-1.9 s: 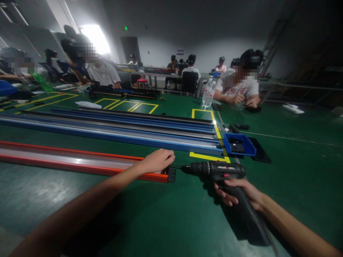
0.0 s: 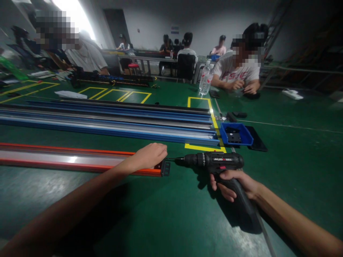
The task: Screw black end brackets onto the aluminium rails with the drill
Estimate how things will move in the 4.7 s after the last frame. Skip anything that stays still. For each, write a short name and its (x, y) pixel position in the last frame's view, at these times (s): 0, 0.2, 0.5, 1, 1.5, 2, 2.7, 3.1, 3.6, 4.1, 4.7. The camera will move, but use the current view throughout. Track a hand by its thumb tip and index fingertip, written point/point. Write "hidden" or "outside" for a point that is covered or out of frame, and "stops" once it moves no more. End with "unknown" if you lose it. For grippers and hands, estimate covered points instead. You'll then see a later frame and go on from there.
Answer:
orange-edged aluminium rail: (75, 159) (73, 159) (74, 159) (72, 159) (83, 160) (85, 159) (85, 160) (85, 159) (85, 159) (81, 159) (81, 160)

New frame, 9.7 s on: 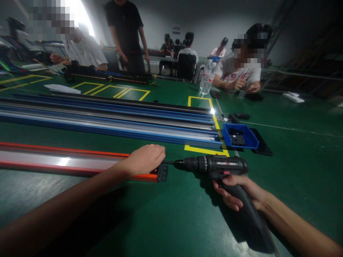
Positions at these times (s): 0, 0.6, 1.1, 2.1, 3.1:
black cordless drill: (223, 168) (223, 168) (224, 168) (224, 168) (337, 243)
orange-edged aluminium rail: (70, 162) (70, 162) (70, 162) (66, 163) (81, 166)
left hand: (160, 159)/(160, 159) (160, 159)/(160, 160) (160, 160)/(160, 160) (162, 157)/(160, 160) (215, 171)/(216, 166)
right hand: (224, 180)/(217, 187) (223, 181)/(218, 188) (223, 180)/(217, 187) (225, 182)/(214, 187) outside/(303, 252)

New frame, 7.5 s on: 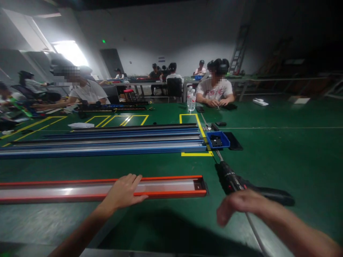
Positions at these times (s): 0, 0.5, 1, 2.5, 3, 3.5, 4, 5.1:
orange-edged aluminium rail: (88, 191) (91, 191) (105, 189) stops
blue-edged aluminium rail: (96, 151) (96, 151) (96, 151) (103, 150) (103, 152) (105, 156) (104, 159) (103, 170)
left hand: (145, 193)/(141, 177) (153, 195)/(146, 179) (146, 183)/(146, 169) (121, 151)/(119, 152) (121, 152)/(118, 155) (115, 157)/(114, 159) (112, 161)/(110, 162) (105, 170)/(101, 173)

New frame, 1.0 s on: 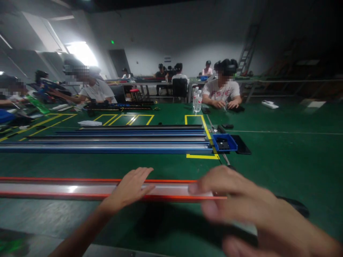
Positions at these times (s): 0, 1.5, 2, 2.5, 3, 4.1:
blue-edged aluminium rail: (102, 148) (110, 148) (110, 150) (111, 154) (111, 157) (110, 167)
left hand: (151, 183)/(151, 169) (127, 150)/(125, 151) (127, 151)/(124, 153) (122, 156)/(120, 157) (118, 159)/(117, 160) (112, 167)/(107, 171)

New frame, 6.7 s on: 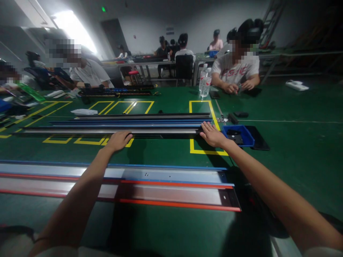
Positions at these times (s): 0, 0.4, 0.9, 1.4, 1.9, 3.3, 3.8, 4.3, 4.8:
black-edged aluminium rail: (110, 133) (110, 135) (106, 139) (103, 144) (112, 150) (117, 158) stops
blue-edged aluminium rail: (116, 124) (116, 124) (116, 124) (116, 124) (116, 124) (116, 124) (117, 127) (115, 130) (114, 135)
left hand: (132, 136)/(132, 134) (131, 136)/(131, 137) (130, 138)/(130, 140) (128, 144)/(127, 147) (125, 152)/(123, 152) (118, 157)/(117, 163) (135, 130)/(133, 125) (137, 132)/(136, 131) (135, 137)/(134, 138)
right hand: (200, 134)/(201, 125) (200, 134)/(202, 125) (199, 137)/(203, 127) (200, 144)/(202, 133) (200, 154)/(204, 139) (206, 174)/(207, 151) (201, 133)/(201, 124) (199, 140)/(203, 129) (200, 152)/(204, 136)

